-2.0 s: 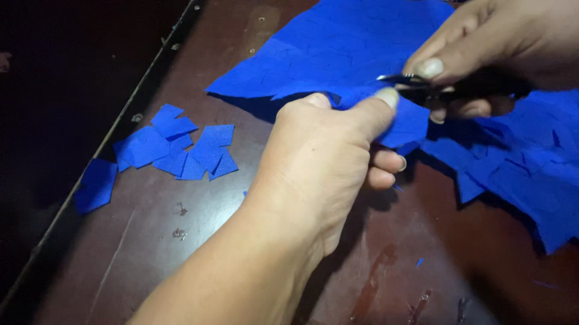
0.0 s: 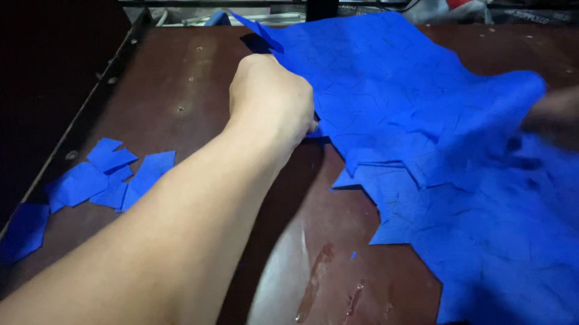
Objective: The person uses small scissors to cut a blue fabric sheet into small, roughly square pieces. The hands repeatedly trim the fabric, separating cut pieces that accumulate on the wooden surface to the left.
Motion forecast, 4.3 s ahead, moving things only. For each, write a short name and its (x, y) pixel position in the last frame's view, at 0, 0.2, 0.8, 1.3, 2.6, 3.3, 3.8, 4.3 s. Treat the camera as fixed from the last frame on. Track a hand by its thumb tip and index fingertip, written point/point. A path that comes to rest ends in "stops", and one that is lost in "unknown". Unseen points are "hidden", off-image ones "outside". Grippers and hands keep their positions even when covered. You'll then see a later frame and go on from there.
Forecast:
small black scissors: hidden hidden (410, 137) (478, 182) (387, 53) (419, 114) (407, 126) (404, 123)
large blue fabric sheet: (434, 149) (430, 143) (433, 140) (437, 168) (438, 173) (436, 179) (427, 184) (427, 189)
left hand: (267, 109)/(277, 99) (284, 111)/(299, 96) (302, 105)/(325, 103) (335, 131)/(330, 136) (323, 119)/(327, 117) (322, 91)/(330, 98) (327, 122)/(321, 105) (289, 71)/(308, 95)
right hand: (514, 133)/(509, 126) (457, 53)/(419, 45) (441, 155)/(405, 109) (482, 193)/(448, 164) (392, 63)/(376, 62) (402, 82)/(368, 108) (390, 92)/(365, 110) (393, 89)/(369, 101)

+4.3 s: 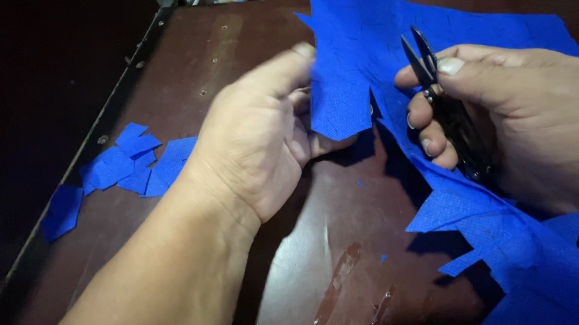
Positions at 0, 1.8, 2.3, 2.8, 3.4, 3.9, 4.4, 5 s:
small black scissors: (445, 107) hidden hidden hidden (402, 72) (393, 71) (389, 69) (382, 65)
large blue fabric sheet: (470, 190) (449, 154) stops
left hand: (305, 46)/(328, 74) (317, 56)/(338, 65) (333, 64)/(331, 71) (332, 69)/(338, 71) (332, 67)/(334, 74) (337, 77)/(329, 86) (346, 77)/(337, 86) (343, 92)/(345, 109)

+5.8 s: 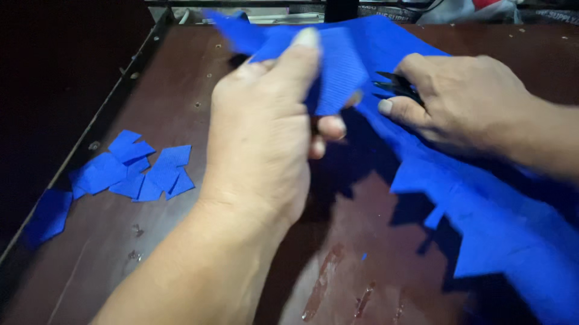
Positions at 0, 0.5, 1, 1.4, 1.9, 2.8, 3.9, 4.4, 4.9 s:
small black scissors: (403, 88) (420, 64) (429, 78) (430, 104) (434, 124) (403, 126) stops
large blue fabric sheet: (439, 167) (383, 183) stops
small blue fabric piece: (326, 69) (348, 82) (358, 92) (372, 110) (370, 84) (352, 90) stops
left hand: (311, 32)/(329, 63) (340, 79)/(337, 61) (369, 88)/(357, 70) (375, 126)/(374, 104) (367, 94)/(359, 102) (344, 74)/(336, 100) (341, 70)/(331, 97) (353, 90)/(344, 91) (353, 90)/(348, 90)
right hand: (383, 107)/(409, 87) (393, 85)/(391, 86) (385, 99)/(393, 77) (395, 91)/(389, 78) (398, 80)/(398, 86) (389, 88)/(369, 109) (386, 86)/(374, 110) (390, 83)/(376, 109) (392, 83)/(379, 106)

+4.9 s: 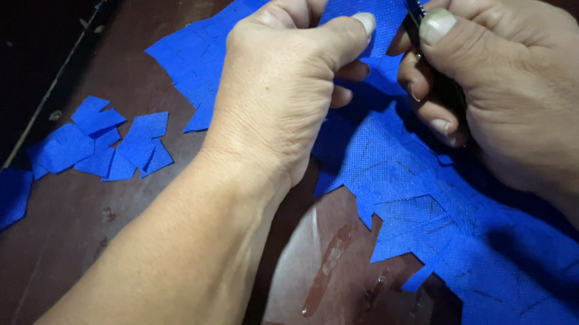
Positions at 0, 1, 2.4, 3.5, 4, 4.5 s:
small blue fabric piece: (374, 20) (373, 21) (389, 37) (366, 28) (366, 25) (367, 21)
left hand: (370, 22)/(362, 24) (365, 24)/(351, 31) (386, 31)/(360, 60) (349, 31)/(349, 24) (352, 15)/(346, 13) (365, 21)/(355, 20)
right hand: (424, 12)/(402, 49) (421, 15)/(396, 52) (422, 14)/(429, 59) unknown

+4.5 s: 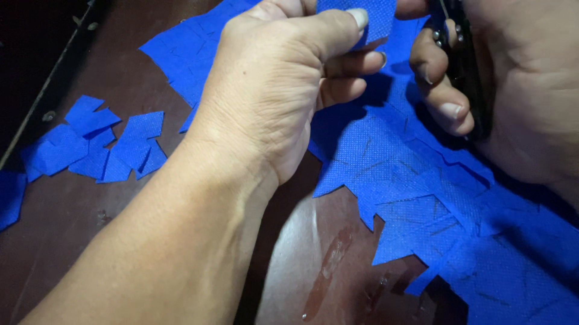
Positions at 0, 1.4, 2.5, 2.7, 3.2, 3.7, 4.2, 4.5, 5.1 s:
small black scissors: hidden (445, 82) (444, 79) (443, 82) (448, 81) (452, 71) (472, 36) (482, 76) (475, 80)
small blue fabric piece: (369, 16) (388, 33) (389, 47) (388, 47) (402, 61) (396, 44) (407, 73) (406, 39) (389, 29)
left hand: (366, 17)/(356, 15) (376, 29)/(354, 46) (382, 14)/(355, 55) (377, 13)/(352, 57) (394, 25)/(354, 69) (384, 4)/(360, 55) (397, 73)/(388, 76) (386, 4)/(374, 34) (363, 3)/(355, 20)

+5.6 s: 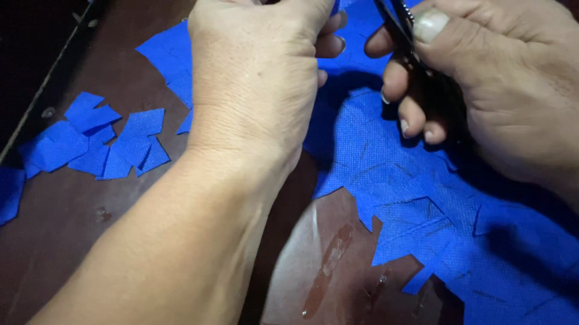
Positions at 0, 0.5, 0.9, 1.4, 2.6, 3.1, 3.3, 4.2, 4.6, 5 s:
small blue fabric piece: (338, 7) (356, 12) (362, 12) (367, 16) (367, 17) (377, 17) (377, 18) (353, 12) (324, 19) (347, 22)
left hand: outside/(327, 0) outside/(324, 18) (341, 10)/(322, 14) (346, 15)/(329, 13) (352, 6)/(340, 13) (359, 13)/(345, 22) (363, 15)/(345, 21) (334, 4)/(322, 10) (312, 14)/(298, 25) (329, 10)/(321, 18)
right hand: (417, 14)/(377, 44) (403, 13)/(376, 55) (405, 13)/(379, 51) (410, 13)/(381, 49) (406, 14)/(379, 53) (410, 12)/(383, 53) (410, 11)/(384, 52) (403, 24)/(373, 57) (410, 20)/(371, 57) (409, 23)/(370, 54)

